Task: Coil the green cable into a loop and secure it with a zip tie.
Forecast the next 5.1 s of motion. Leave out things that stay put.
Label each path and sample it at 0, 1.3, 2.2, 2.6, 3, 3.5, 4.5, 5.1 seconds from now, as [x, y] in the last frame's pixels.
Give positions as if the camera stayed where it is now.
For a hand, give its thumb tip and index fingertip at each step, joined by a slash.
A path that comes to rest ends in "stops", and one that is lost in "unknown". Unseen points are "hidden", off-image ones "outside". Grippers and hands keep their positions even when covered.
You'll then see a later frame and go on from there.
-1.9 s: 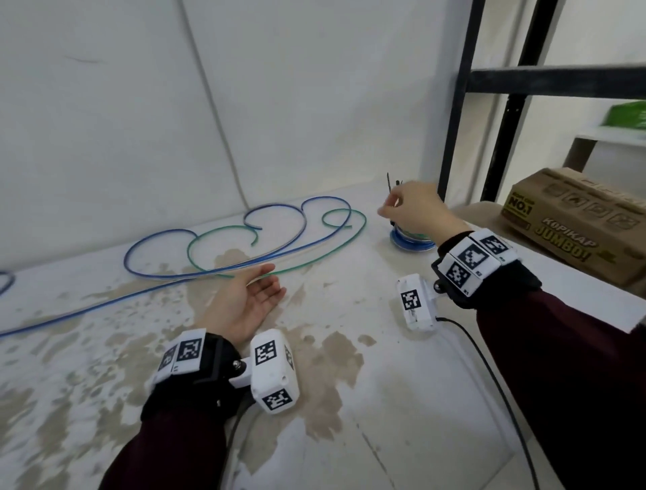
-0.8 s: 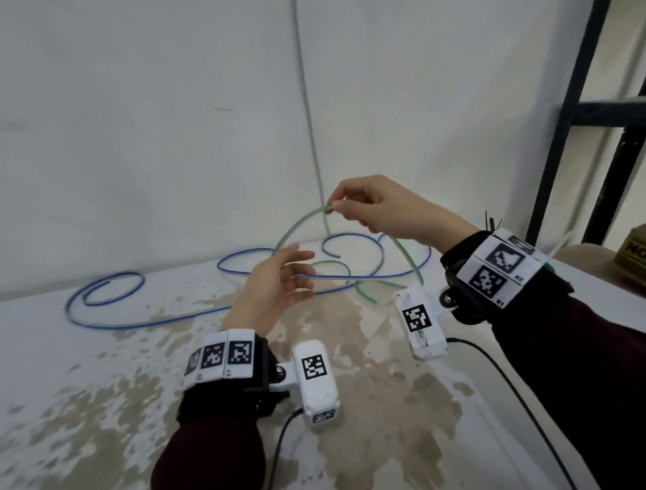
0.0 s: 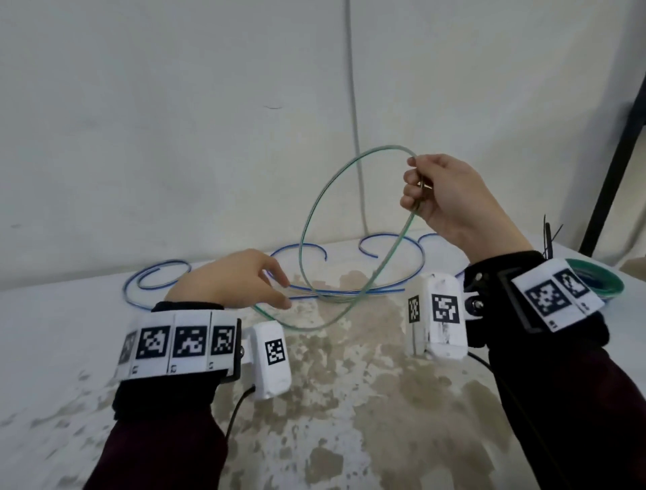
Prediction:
green cable: [378, 149] [346, 161] [296, 272] [278, 166] [224, 177] [335, 172] [323, 195] [316, 265]
left hand: [296, 301]/[293, 285] [282, 212]/[297, 240] [258, 158]/[285, 175] [316, 231]/[325, 234] [331, 191]/[324, 206] [300, 123]/[320, 130] [314, 185]/[332, 184] [312, 195]/[304, 235]
right hand: [417, 162]/[412, 164] [395, 183]/[391, 179] [311, 234]/[314, 254] [356, 174]/[350, 193] [319, 220]/[318, 205] [347, 207]/[348, 201] [346, 176]/[356, 181] [310, 219]/[312, 216]

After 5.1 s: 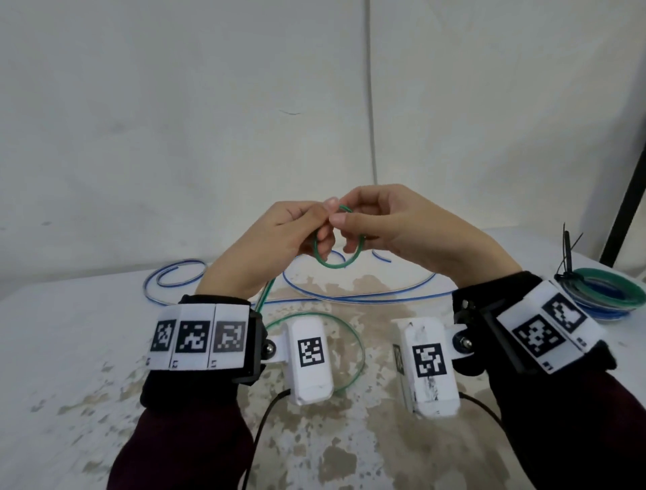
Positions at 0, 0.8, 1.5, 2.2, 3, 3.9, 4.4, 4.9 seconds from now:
green cable: [333, 266] [342, 262] [343, 253] [337, 230] [334, 238] [338, 245] [342, 253] [338, 253]
left hand: [332, 198]/[324, 237] [349, 192]/[338, 250] [339, 186]/[346, 247] [320, 191]/[330, 224] [320, 196]/[317, 231] [337, 188]/[348, 217] [338, 201]/[340, 234] [339, 195]/[337, 234]
right hand: [330, 221]/[332, 219] [342, 218]/[339, 221] [337, 209]/[331, 216] [353, 189]/[345, 186] [352, 200]/[349, 221] [349, 179]/[342, 210] [354, 195]/[351, 223] [348, 190]/[343, 222]

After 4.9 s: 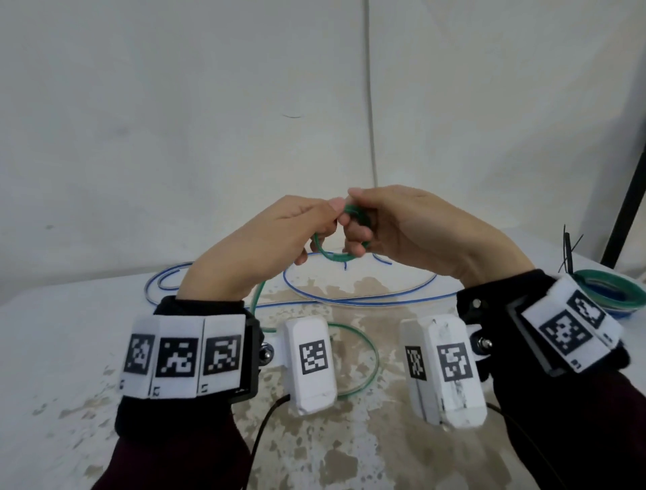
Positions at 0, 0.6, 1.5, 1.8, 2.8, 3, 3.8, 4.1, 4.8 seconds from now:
green cable: [338, 257] [340, 250] [343, 255] [353, 230] [355, 263] [354, 241] [349, 231] [349, 258] [348, 275]
left hand: [339, 198]/[337, 237] [344, 192]/[344, 236] [344, 191]/[341, 237] [343, 176]/[350, 224] [354, 204]/[353, 240] [348, 177]/[354, 220] [337, 176]/[348, 211] [340, 200]/[351, 236] [349, 216]/[351, 250]
right hand: [348, 194]/[343, 225] [346, 183]/[352, 216] [358, 183]/[348, 224] [370, 163]/[366, 188] [359, 188]/[361, 228] [361, 164]/[362, 203] [362, 175]/[356, 201] [355, 196]/[347, 223] [354, 213]/[355, 245]

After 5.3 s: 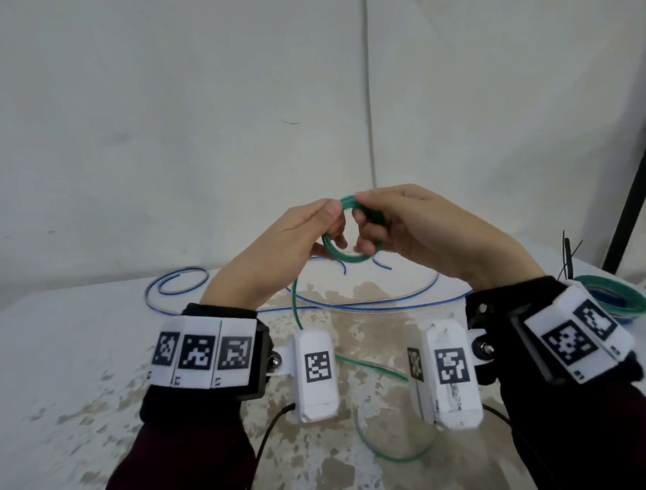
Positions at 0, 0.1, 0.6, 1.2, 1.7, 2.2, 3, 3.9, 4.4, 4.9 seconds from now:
green cable: [346, 258] [348, 272] [347, 240] [352, 237] [350, 249] [343, 236] [353, 237] [349, 247] [347, 256] [349, 241]
left hand: [341, 199]/[343, 237] [348, 214]/[357, 249] [335, 196]/[337, 227] [337, 185]/[344, 224] [339, 189]/[352, 222] [320, 186]/[329, 221] [339, 186]/[349, 223] [331, 184]/[340, 220] [334, 184]/[346, 226] [332, 188]/[334, 223]
right hand: [354, 193]/[357, 223] [353, 202]/[361, 240] [364, 174]/[362, 201] [367, 172]/[362, 200] [359, 181]/[356, 210] [359, 189]/[345, 209] [370, 169]/[367, 199] [363, 173]/[360, 207] [355, 182]/[355, 217] [367, 171]/[357, 203]

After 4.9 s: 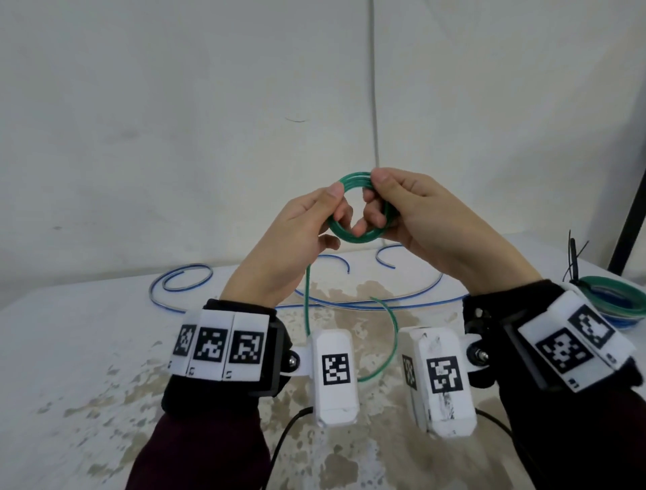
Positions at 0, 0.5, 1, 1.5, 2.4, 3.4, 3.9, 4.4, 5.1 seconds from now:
green cable: [354, 238] [356, 243] [349, 273] [348, 255] [354, 239] [350, 262] [351, 262] [358, 251] [340, 240]
left hand: [338, 186]/[340, 221] [340, 185]/[351, 221] [347, 205]/[348, 249] [336, 196]/[331, 236] [330, 180]/[341, 217] [342, 196]/[329, 238] [343, 195]/[326, 238] [346, 191]/[350, 233] [327, 175]/[327, 219]
right hand: [373, 170]/[363, 201] [366, 180]/[358, 207] [354, 215]/[343, 247] [358, 185]/[346, 224] [372, 170]/[362, 195] [354, 187]/[348, 222] [359, 188]/[356, 221] [365, 180]/[368, 212] [342, 235]/[357, 211]

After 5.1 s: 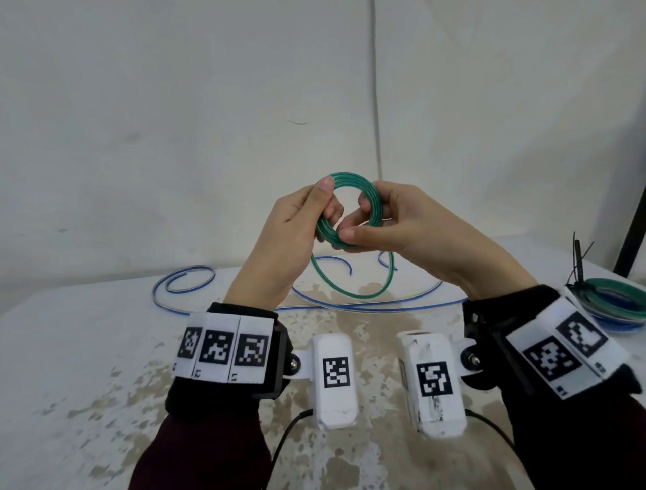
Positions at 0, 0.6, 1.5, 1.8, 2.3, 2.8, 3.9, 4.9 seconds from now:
green cable: [341, 242] [356, 261] [359, 267] [366, 239] [377, 269] [369, 251] [361, 240] [356, 272]
left hand: [328, 177]/[328, 221] [346, 193]/[346, 237] [351, 197]/[339, 243] [345, 183]/[356, 228] [369, 192]/[363, 244] [349, 181]/[348, 234] [330, 174]/[341, 223] [347, 189]/[337, 240]
right hand: [343, 237]/[358, 213] [357, 191]/[361, 205] [361, 194]/[354, 218] [378, 170]/[372, 193] [370, 186]/[364, 230] [378, 169]/[375, 210] [375, 167]/[362, 195] [351, 191]/[353, 217]

